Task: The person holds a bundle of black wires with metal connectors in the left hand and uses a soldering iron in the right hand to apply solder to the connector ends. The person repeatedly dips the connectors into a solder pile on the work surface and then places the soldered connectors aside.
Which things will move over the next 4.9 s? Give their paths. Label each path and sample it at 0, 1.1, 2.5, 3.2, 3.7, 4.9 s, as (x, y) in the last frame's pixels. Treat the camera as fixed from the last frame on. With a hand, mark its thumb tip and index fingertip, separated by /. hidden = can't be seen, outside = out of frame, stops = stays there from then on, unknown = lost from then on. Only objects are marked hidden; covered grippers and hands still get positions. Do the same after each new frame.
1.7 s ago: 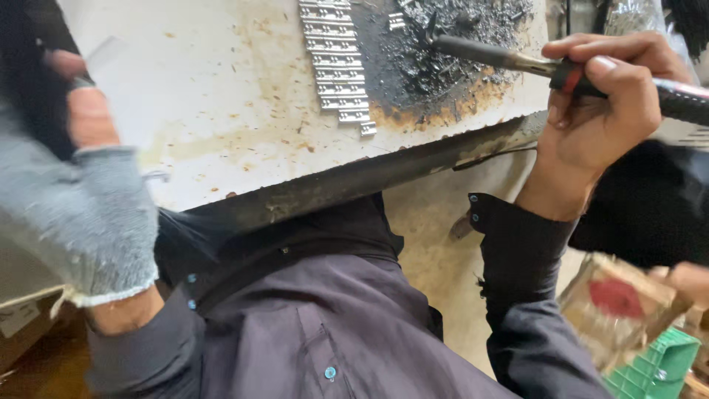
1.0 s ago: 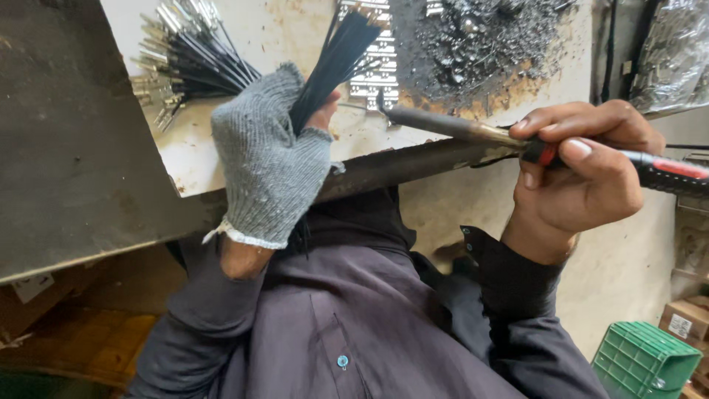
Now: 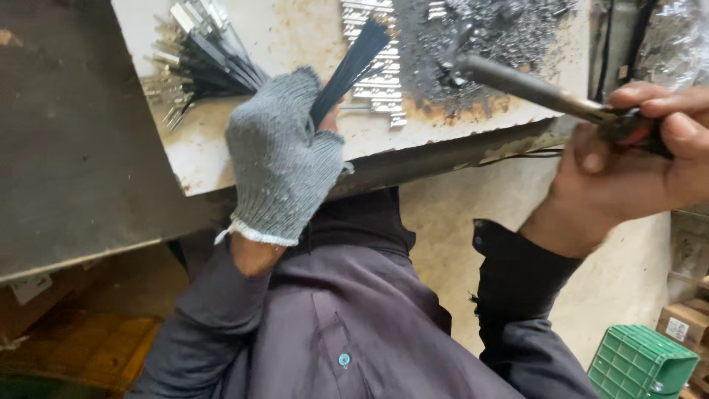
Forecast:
black and red soldering iron: (626, 125) (572, 178) (538, 166) (653, 131) (611, 94) (542, 154)
bundle of black wires with metal connectors: (211, 67) (239, 82) (236, 83) (239, 83) (51, 50) (238, 68)
bundle of plain black wires: (330, 98) (329, 128) (343, 112) (351, 115) (145, 84) (342, 102)
left hand: (337, 104)/(318, 99) (344, 136)/(338, 132) (352, 115)/(339, 106) (349, 125)/(341, 116) (162, 86)/(158, 78) (357, 104)/(346, 93)
right hand: (684, 122)/(646, 117) (630, 181)/(594, 175) (579, 165)/(556, 158) (708, 132)/(672, 131) (673, 88)/(644, 101) (594, 153)/(565, 154)

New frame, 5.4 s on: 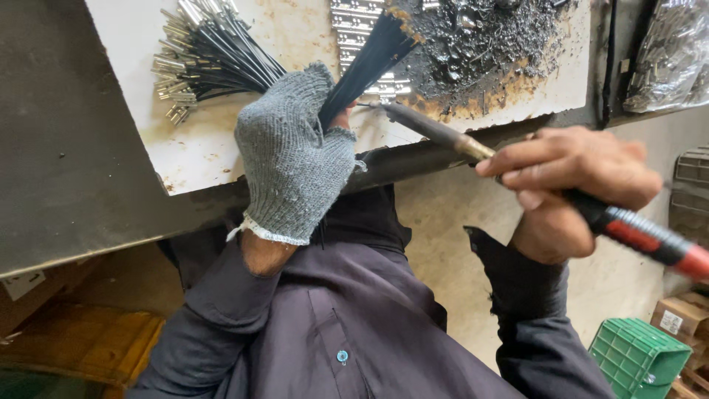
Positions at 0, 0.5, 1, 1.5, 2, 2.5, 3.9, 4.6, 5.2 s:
black and red soldering iron: (530, 181) (605, 129) (613, 84) (578, 150) (562, 154) (542, 141) (647, 100) (618, 115) (531, 119)
bundle of black wires with metal connectors: (222, 64) (221, 60) (201, 60) (177, 61) (86, 22) (187, 43) (63, 52) (159, 66) (148, 43)
bundle of plain black wires: (341, 98) (337, 95) (34, 62) (278, 105) (218, 74) (288, 87) (29, 124) (250, 101) (253, 73)
left hand: (346, 105)/(333, 90) (347, 100)/(333, 81) (95, 77)/(93, 73) (311, 95)/(299, 79) (248, 60)/(246, 62) (320, 89)/(314, 80) (168, 101)/(160, 81) (295, 97)/(290, 89) (291, 73)/(280, 58)
right hand: (525, 165)/(524, 174) (653, 130)/(626, 130) (671, 72)/(643, 84) (634, 146)/(601, 145) (613, 152)/(583, 146) (590, 136)/(562, 132) (700, 104)/(669, 106) (682, 110)/(642, 117) (580, 112)/(555, 105)

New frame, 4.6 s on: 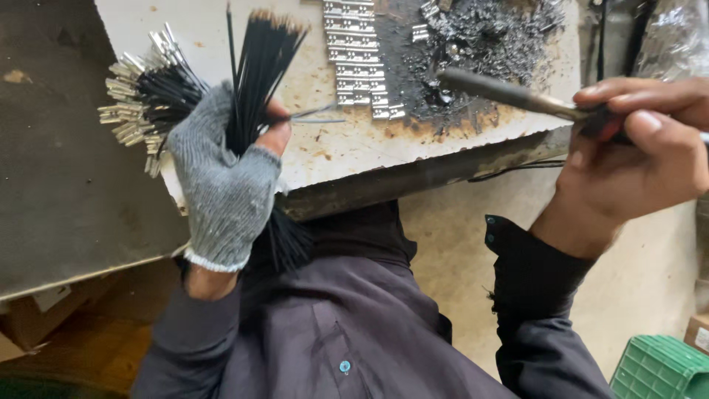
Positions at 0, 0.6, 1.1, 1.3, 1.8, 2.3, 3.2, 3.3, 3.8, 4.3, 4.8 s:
black and red soldering iron: (600, 122) (512, 130) (501, 125) (494, 129) (514, 107) (605, 89) (524, 126) (518, 123) (489, 114) (635, 86) (600, 87)
bundle of black wires with metal connectors: (164, 98) (155, 78) (158, 82) (159, 84) (167, 83) (172, 79) (182, 74) (182, 71) (185, 73) (174, 77) (188, 82)
bundle of plain black wires: (246, 124) (250, 99) (258, 99) (265, 97) (267, 95) (76, 134) (274, 93) (280, 90) (284, 87) (284, 80) (99, 94)
left hand: (288, 119)/(283, 112) (284, 98)/(274, 85) (284, 98)/(271, 84) (287, 98)/(274, 84) (286, 97)/(275, 85) (139, 108)/(151, 91) (302, 95)/(294, 90) (304, 95)/(294, 89) (302, 97)/(295, 86) (298, 91)/(291, 75) (138, 97)/(116, 85)
right hand: (660, 115)/(624, 124) (557, 121)/(534, 116) (541, 119)/(520, 114) (534, 116)/(515, 111) (567, 92)/(541, 97) (659, 83)/(633, 92) (570, 115)/(546, 114) (559, 113)/(537, 112) (525, 85)/(513, 87) (696, 76)/(650, 86) (650, 74)/(624, 85)

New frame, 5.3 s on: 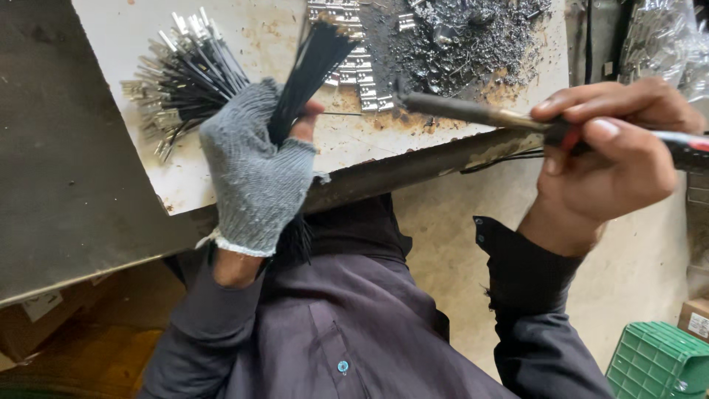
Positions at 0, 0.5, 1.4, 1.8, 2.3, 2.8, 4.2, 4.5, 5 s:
black and red soldering iron: (563, 134) (520, 131) (544, 117) (541, 120) (541, 108) (558, 139) (594, 85) (585, 80) (551, 124)
bundle of black wires with metal connectors: (194, 86) (200, 81) (197, 79) (182, 99) (161, 127) (198, 89) (63, 60) (75, 95) (186, 69)
bundle of plain black wires: (288, 109) (312, 94) (297, 108) (100, 85) (251, 164) (298, 114) (107, 139) (169, 136) (284, 101)
left hand: (310, 108)/(317, 99) (319, 107)/(321, 93) (306, 109)/(308, 101) (123, 111)/(116, 113) (281, 160)/(273, 149) (324, 112)/(307, 103) (122, 128)/(130, 103) (188, 128)/(179, 132) (306, 104)/(305, 97)
right hand: (617, 128)/(588, 130) (566, 119)/(546, 118) (591, 107)/(567, 110) (585, 107)/(559, 112) (587, 98)/(562, 106) (617, 129)/(590, 146) (650, 72)/(623, 84) (644, 64)/(617, 82) (605, 116)/(573, 119)

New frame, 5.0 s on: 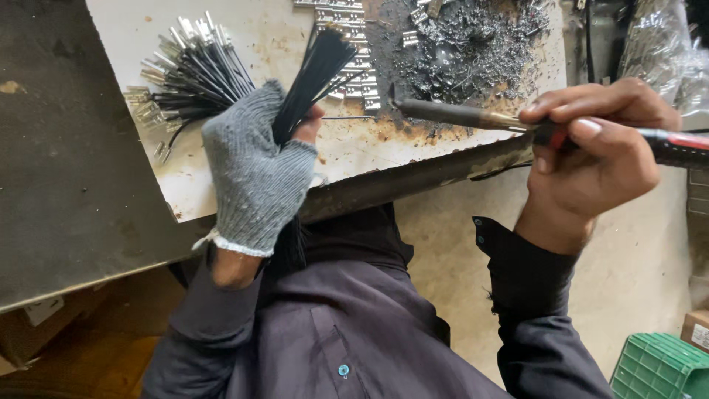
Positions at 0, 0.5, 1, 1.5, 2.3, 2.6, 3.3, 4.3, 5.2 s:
black and red soldering iron: (551, 134) (521, 131) (497, 118) (609, 94) (559, 131) (535, 132) (518, 123) (470, 128) (486, 124)
bundle of black wires with metal connectors: (199, 83) (199, 84) (200, 83) (183, 90) (131, 89) (83, 84) (159, 64) (186, 77) (188, 73)
bundle of plain black wires: (291, 113) (294, 105) (297, 104) (279, 114) (214, 110) (218, 135) (266, 74) (302, 80) (305, 76)
left hand: (313, 115)/(311, 109) (315, 106)/(312, 98) (311, 110)/(309, 95) (290, 127)/(285, 113) (257, 99)/(256, 92) (198, 140)/(192, 139) (300, 87)/(296, 80) (307, 93)/(307, 88) (310, 88)/(309, 84)
right hand: (602, 127)/(572, 129) (564, 122)/(539, 122) (542, 109)/(525, 114) (666, 88)/(637, 94) (617, 117)/(588, 126) (590, 123)/(566, 129) (562, 113)/(537, 111) (504, 108)/(488, 109) (523, 113)/(507, 111)

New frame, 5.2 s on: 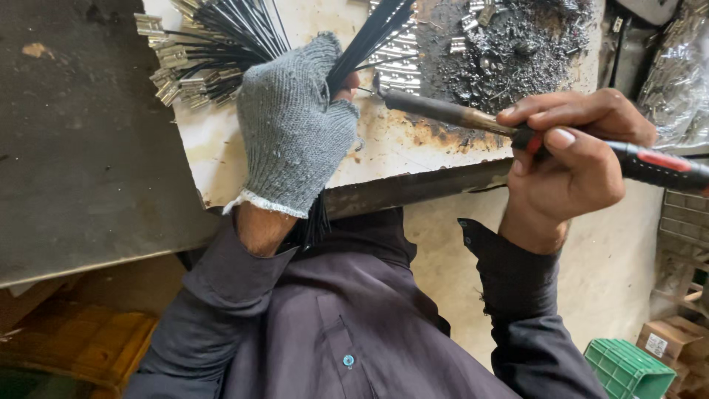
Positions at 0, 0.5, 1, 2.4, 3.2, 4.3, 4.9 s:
black and red soldering iron: (528, 139) (530, 140) (519, 138) (510, 147) (650, 87) outside outside
bundle of black wires with metal connectors: (222, 50) (223, 51) (229, 53) (230, 53) (235, 27) (662, 179) outside
bundle of plain black wires: (346, 67) (349, 67) (356, 67) (352, 77) (334, 71) outside (220, 113)
left hand: (349, 80)/(349, 76) (353, 83)/(350, 76) (356, 84)/(354, 79) (349, 99)/(343, 92) (342, 89)/(341, 79) (479, 381)/(523, 367) (262, 100)/(253, 87)
right hand: (571, 132)/(552, 127) (574, 129)/(552, 130) (577, 128)/(553, 126) (550, 133)/(534, 129) (692, 104)/(649, 60) (665, 246)/(596, 280) outside

